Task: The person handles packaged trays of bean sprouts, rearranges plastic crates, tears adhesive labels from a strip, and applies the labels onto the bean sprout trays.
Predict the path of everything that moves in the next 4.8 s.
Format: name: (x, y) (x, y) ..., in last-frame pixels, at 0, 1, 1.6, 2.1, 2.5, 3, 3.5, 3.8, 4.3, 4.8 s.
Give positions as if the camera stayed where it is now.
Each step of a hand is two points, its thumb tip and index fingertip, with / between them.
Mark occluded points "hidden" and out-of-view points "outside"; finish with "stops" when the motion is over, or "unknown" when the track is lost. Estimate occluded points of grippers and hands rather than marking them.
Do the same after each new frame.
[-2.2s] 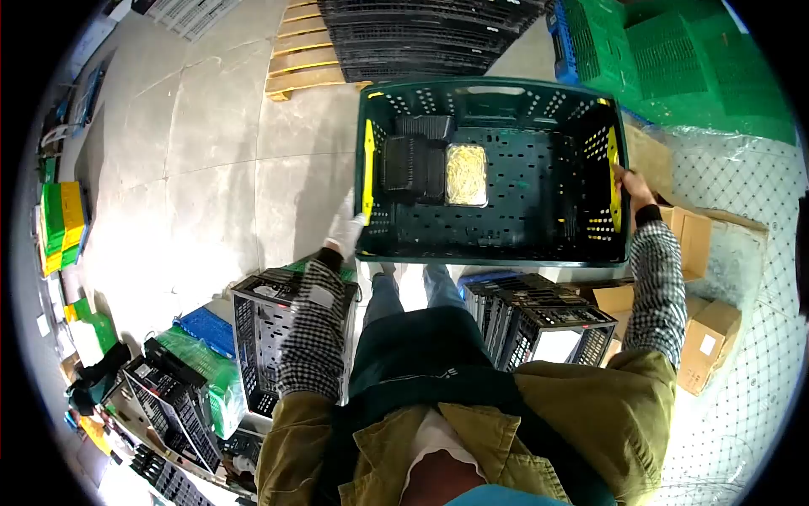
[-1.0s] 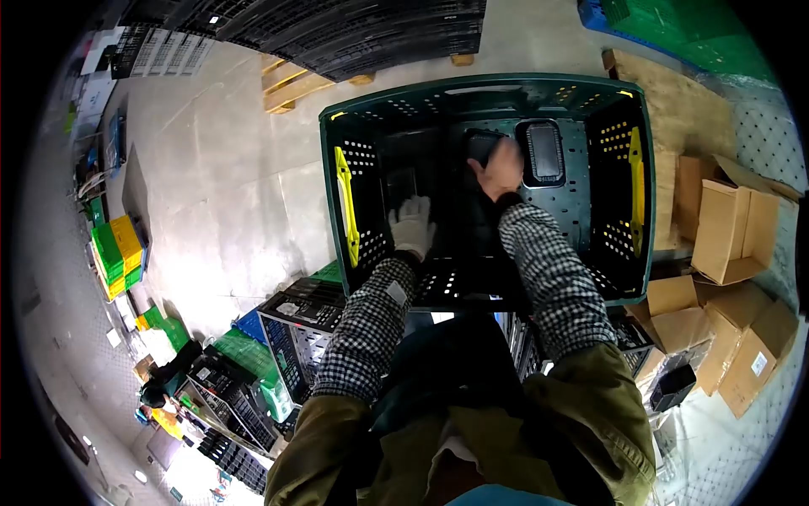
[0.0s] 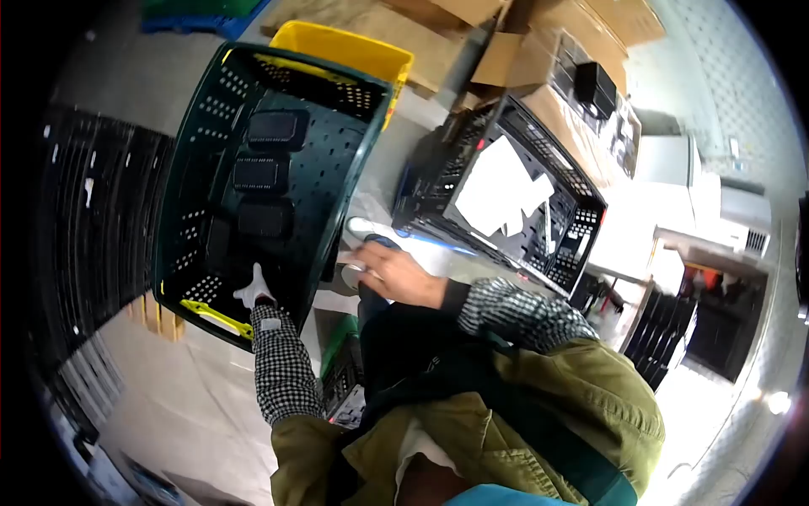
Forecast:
large sheet of small green stickers: (493, 187) (493, 187) (493, 187) (528, 185) (531, 199) (566, 188) (634, 168) (631, 144) (616, 142) (616, 142)
narrow piece of sticker sheet: (549, 225) (549, 225) (549, 225) (549, 225) (551, 217) (550, 226) (547, 220) (589, 236) (641, 157) (643, 150)
long white strip of printed labels: (512, 224) (512, 224) (512, 224) (512, 224) (512, 224) (512, 224) (512, 224) (512, 224) (512, 224) (508, 199)
left hand: (261, 265)/(238, 295) (203, 241)/(204, 232) (301, 235)/(288, 218) (536, 220)/(538, 182) (545, 204)/(542, 193) (577, 200)/(572, 183) (641, 170)/(637, 163) (630, 152)/(628, 147) (614, 142)/(608, 130) (526, 217)/(502, 203)
right hand: (364, 278)/(356, 259) (473, 266)/(471, 256) (525, 218)/(529, 222) (560, 217)/(560, 210) (560, 228)/(564, 227) (556, 246)/(558, 245) (547, 238)/(547, 237) (589, 242)/(589, 239) (638, 169)/(635, 165) (581, 210)/(581, 202)

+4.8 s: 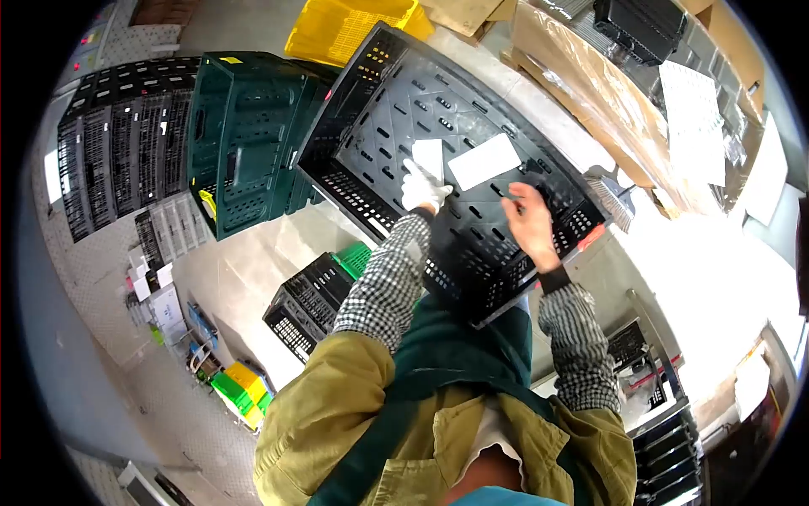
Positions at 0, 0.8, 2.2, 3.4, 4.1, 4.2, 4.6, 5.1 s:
long white strip of printed labels: (427, 159) (385, 208) (252, 319) (174, 352) (140, 452) (146, 478) (146, 462) (156, 381)
left hand: (448, 189)/(405, 162) (367, 207)/(380, 173) (266, 340)/(246, 320) (149, 382)/(123, 352) unknown
right hand: (511, 198)/(520, 184) (422, 217)/(448, 193) (427, 379)/(510, 360) (341, 397)/(307, 345) (397, 331)/(410, 292) (382, 325)/(400, 282) (342, 357)/(351, 310) (445, 433)/(473, 379)

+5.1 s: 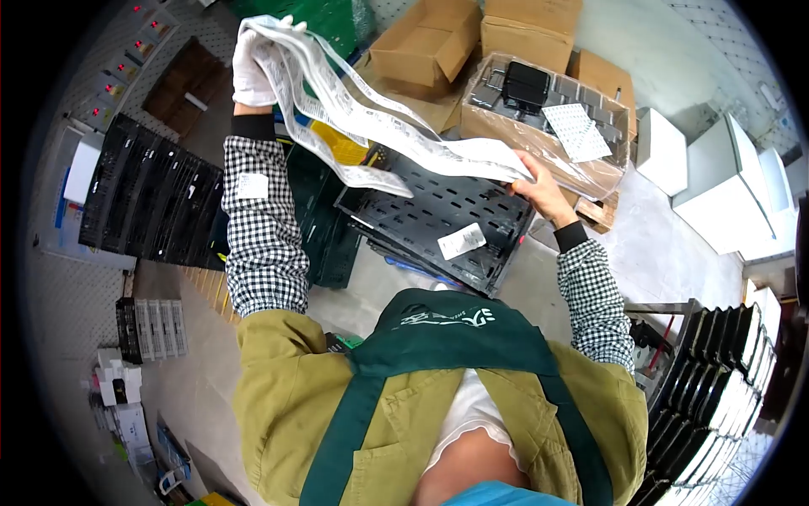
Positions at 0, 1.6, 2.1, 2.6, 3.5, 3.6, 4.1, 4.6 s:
long white strip of printed labels: (360, 116) (304, 160) (395, 91) (402, 108) (357, 87) (344, 95) (361, 94) (382, 102)
left hand: (249, 31)/(276, 18) (291, 46)/(327, 34) (407, 86)/(425, 91) (415, 95)/(440, 90) (359, 38)/(405, 57) (367, 59)/(402, 66) (370, 38)/(405, 55) (413, 68)/(438, 73)
right hand: (510, 184)/(504, 160) (476, 140)/(476, 90) (396, 50)/(409, 54) (396, 51)/(412, 36) (388, 27)/(400, 18) (395, 38)/(403, 29) (391, 96)/(396, 86) (346, 128)/(360, 105)

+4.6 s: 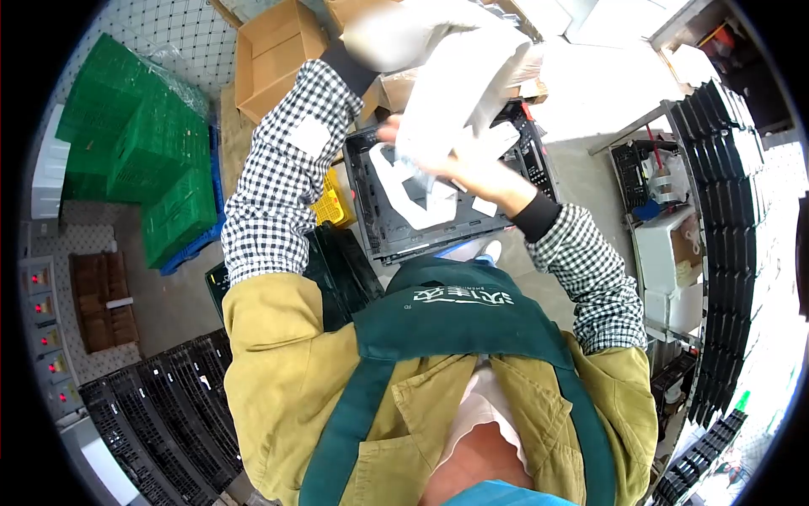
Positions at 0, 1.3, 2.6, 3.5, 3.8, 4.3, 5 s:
long white strip of printed labels: (449, 89) (447, 84) (442, 85) (430, 89) (517, 60) (481, 96) (458, 103)
left hand: (473, 27)/(489, 26) (475, 12)/(498, 22) (463, 20)/(489, 24) (462, 6)/outside (453, 77)/(467, 70) (456, 56)/(474, 55) (470, 47)/(487, 49)
right hand: (425, 150)/(406, 112) (457, 89)/(435, 77) (430, 148)/(412, 125) (424, 128)/(422, 116) (594, 24)/outside (536, 87)/(490, 49) (482, 86)/(449, 61)

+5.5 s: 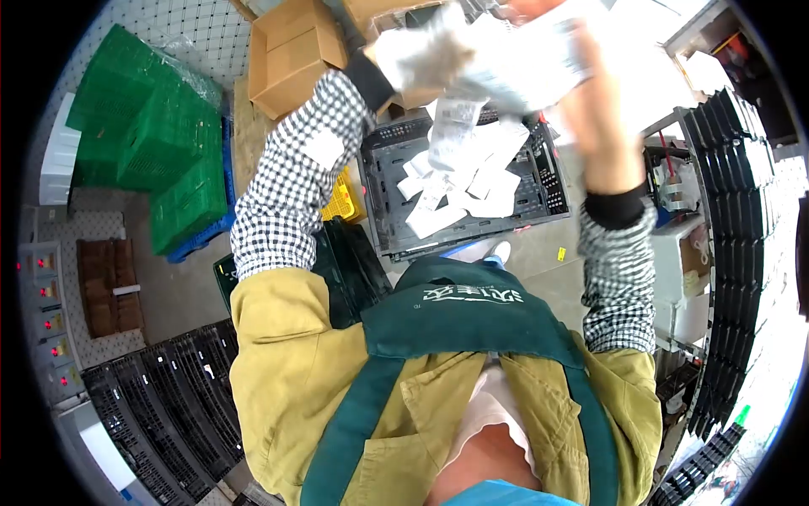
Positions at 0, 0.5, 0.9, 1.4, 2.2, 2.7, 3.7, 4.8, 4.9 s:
long white strip of printed labels: (512, 70) (555, 84) (328, 42) (356, 136) (413, 179) (424, 149) (425, 174) (444, 157) (437, 156)
left hand: (481, 73)/(497, 65) (357, 95)/(384, 80) (176, 138)/(194, 106) (356, 77)/(410, 46) (357, 165)/(371, 145) (324, 193)/(333, 173) (369, 166)/(377, 161) (416, 171)/(413, 168) (342, 193)/(343, 188)

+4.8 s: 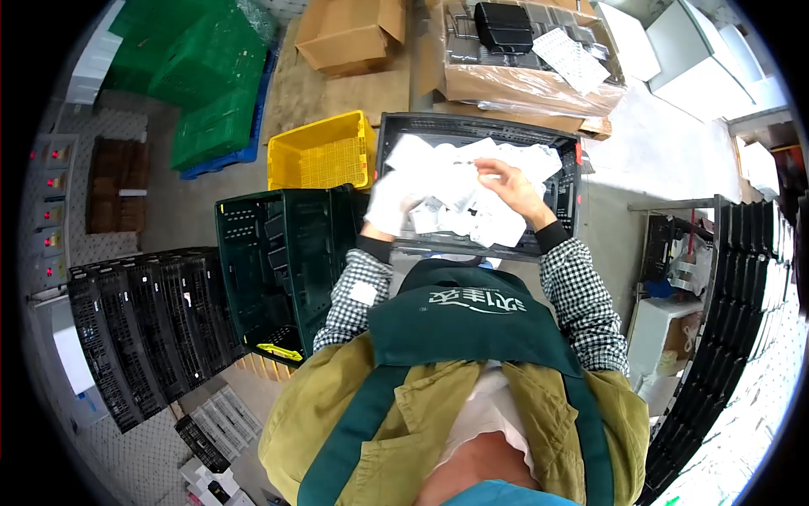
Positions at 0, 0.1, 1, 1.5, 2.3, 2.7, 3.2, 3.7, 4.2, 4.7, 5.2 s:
long white strip of printed labels: (455, 177) (452, 170) (472, 182) (462, 192) (480, 172) (482, 175) (482, 181) (499, 163) (526, 173) (580, 161) (639, 213)
left hand: (421, 185)/(420, 179) (343, 181)/(348, 174) (439, 208)/(416, 198) (475, 205)/(486, 204) (442, 213)/(442, 212) (513, 216)/(490, 185) (447, 217)/(448, 212) (455, 230)/(464, 220) (372, 216)/(361, 208) (571, 217)/(606, 162) (615, 297)/(667, 243)
right hand: (486, 177)/(483, 169) (531, 172)/(537, 163) (502, 183)/(504, 172) (496, 204)/(497, 199) (496, 223)/(492, 197) (533, 187)/(535, 165) (525, 188)/(526, 184) (482, 214)/(472, 170) (621, 142)/(631, 114) unknown

